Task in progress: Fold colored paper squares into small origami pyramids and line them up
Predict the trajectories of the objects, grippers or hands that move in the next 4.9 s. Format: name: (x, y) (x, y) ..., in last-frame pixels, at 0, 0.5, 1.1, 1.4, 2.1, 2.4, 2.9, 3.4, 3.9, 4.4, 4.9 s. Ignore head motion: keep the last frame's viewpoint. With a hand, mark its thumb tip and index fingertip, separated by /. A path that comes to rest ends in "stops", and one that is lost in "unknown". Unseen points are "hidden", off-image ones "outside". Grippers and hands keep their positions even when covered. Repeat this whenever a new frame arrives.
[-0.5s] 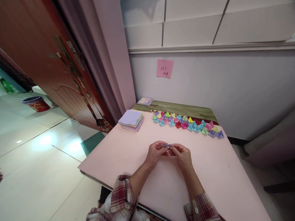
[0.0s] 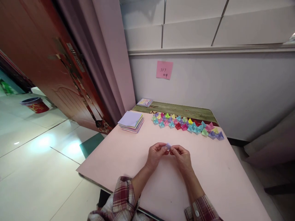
left hand: (167, 147)/(166, 147) (166, 146)/(162, 143) (170, 150)/(167, 153) (167, 148)/(166, 151) (171, 154)/(168, 158) (170, 152)/(167, 150) (169, 150)/(166, 147) (168, 150)/(166, 148) (169, 148)/(167, 150) (168, 148)/(168, 151) (170, 152)/(165, 146)
right hand: (171, 148)/(171, 150) (172, 147)/(173, 144) (169, 149)/(168, 150) (171, 148)/(170, 152) (171, 148)/(170, 150) (173, 147)/(171, 147) (172, 147)/(171, 146) (172, 147)/(171, 146) (172, 148)/(170, 147) (172, 148)/(168, 147) (170, 150)/(170, 150)

